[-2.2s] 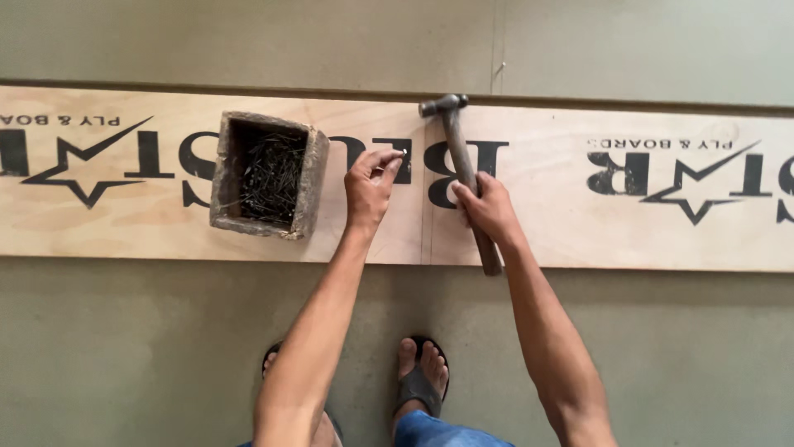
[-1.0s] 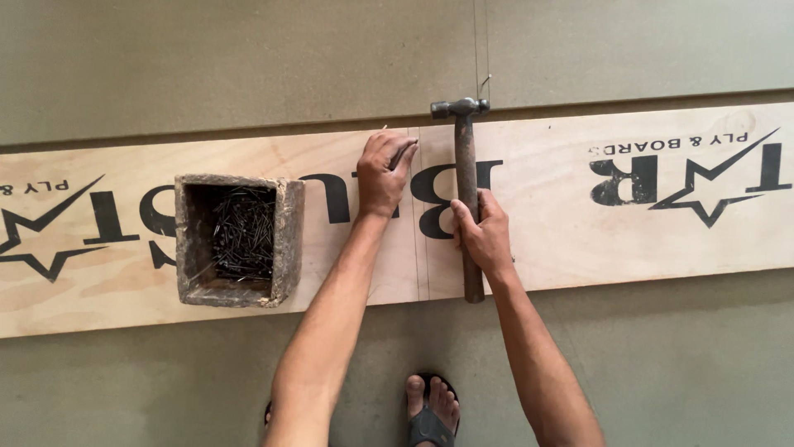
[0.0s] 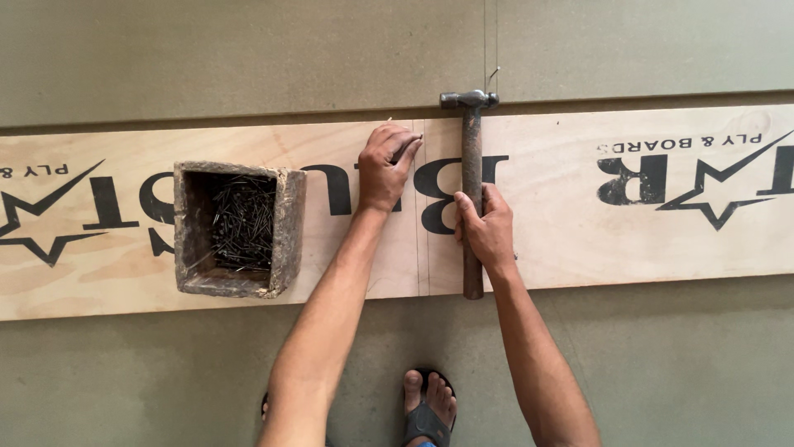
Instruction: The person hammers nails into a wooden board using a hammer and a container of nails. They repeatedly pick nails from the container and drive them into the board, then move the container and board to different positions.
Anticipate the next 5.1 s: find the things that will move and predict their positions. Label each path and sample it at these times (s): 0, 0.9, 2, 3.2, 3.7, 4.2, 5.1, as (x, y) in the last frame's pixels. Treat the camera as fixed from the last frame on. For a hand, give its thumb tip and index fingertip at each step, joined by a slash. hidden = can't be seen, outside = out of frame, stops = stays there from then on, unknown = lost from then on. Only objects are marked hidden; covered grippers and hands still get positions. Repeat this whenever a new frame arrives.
right hand: (458, 193)/(464, 201) (468, 204)/(470, 194) (474, 239)/(482, 187) (474, 236)/(486, 190) (475, 236)/(475, 181) (475, 237)/(484, 188) (482, 242)/(506, 204)

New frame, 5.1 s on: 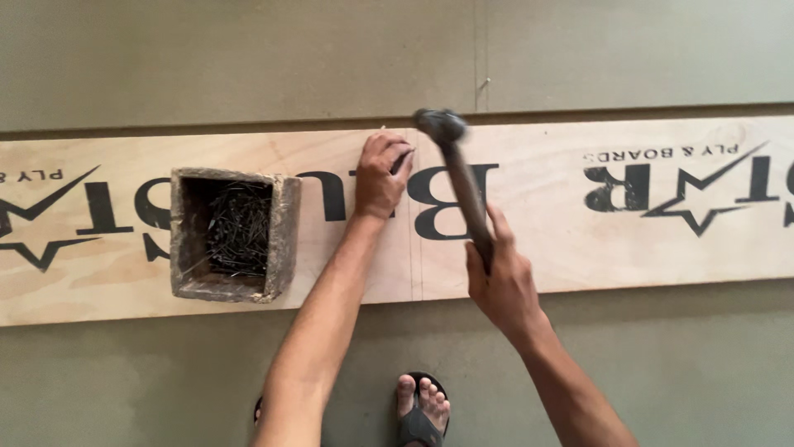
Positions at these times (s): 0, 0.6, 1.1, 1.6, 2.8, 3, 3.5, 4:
ball-peen hammer with wooden handle: (469, 199) (486, 214) (450, 197) (461, 192) (459, 203) (459, 203) (462, 200) (458, 205)
left hand: (413, 152)/(411, 145) (386, 156)/(396, 128) (380, 158)/(389, 120) (378, 159)/(388, 121) (231, 232)/(223, 221) (239, 226)/(225, 220) (249, 210)/(233, 211) (252, 219)/(263, 219)
right hand: (473, 246)/(496, 210) (476, 241)/(488, 230) (459, 233)/(472, 220) (464, 233)/(473, 224) (444, 219)/(447, 228) (444, 219)/(448, 227) (447, 215)/(453, 224) (444, 214)/(448, 219)

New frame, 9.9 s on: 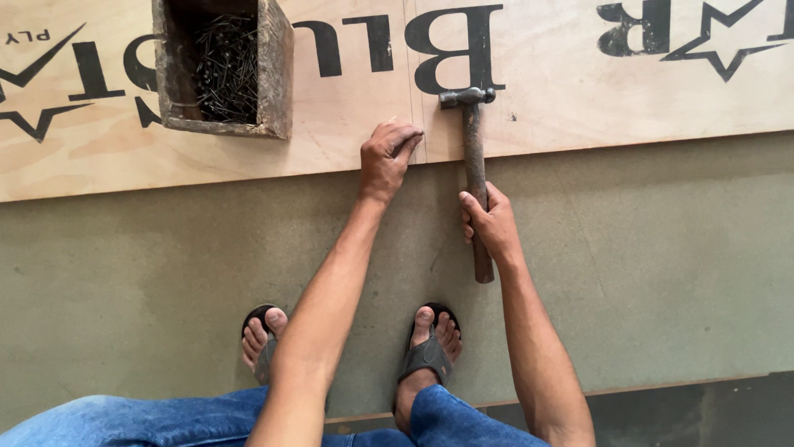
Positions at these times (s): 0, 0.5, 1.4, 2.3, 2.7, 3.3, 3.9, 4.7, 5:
ball-peen hammer with wooden handle: (475, 171) (475, 172) (481, 183) (471, 185) (469, 188) (495, 203) (465, 189) (468, 194) (481, 202)
left hand: (420, 137)/(418, 129) (420, 137)/(419, 130) (420, 140)/(417, 132) (422, 142)/(418, 133) (420, 141)/(418, 132) (420, 143)/(418, 135) (419, 141)/(417, 134) (395, 182)/(397, 156) (394, 183)/(396, 156)
right hand: (462, 194)/(468, 201) (462, 194)/(469, 201) (491, 221)/(503, 198) (477, 221)/(489, 207) (476, 224)/(488, 211) (486, 232)/(504, 217) (466, 225)/(479, 212) (471, 228)/(485, 211) (476, 236)/(492, 219)

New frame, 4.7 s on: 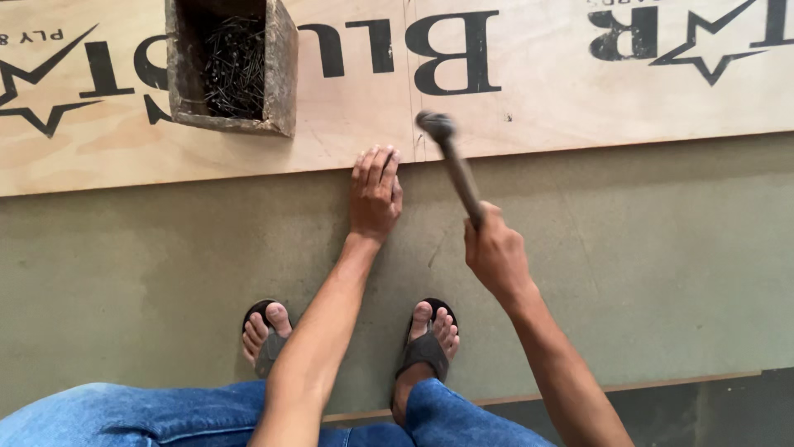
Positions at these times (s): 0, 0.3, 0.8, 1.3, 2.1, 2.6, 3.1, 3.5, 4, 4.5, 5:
ball-peen hammer with wooden handle: (465, 189) (477, 196) (464, 177) (554, 191) outside outside outside outside outside outside outside
wooden box of nails: (231, 62) (231, 62) (231, 62) (236, 97) outside outside outside outside stops
left hand: (394, 179)/(396, 153) (393, 180)/(395, 153) (365, 140)/(343, 107) (271, 142)/(250, 144) outside outside outside (782, 56)/(785, 47) (783, 57)/(783, 55) outside outside
right hand: (468, 222)/(481, 206) (472, 229)/(488, 212) (461, 210)/(465, 203) (544, 225)/(553, 228) outside outside outside outside outside outside outside

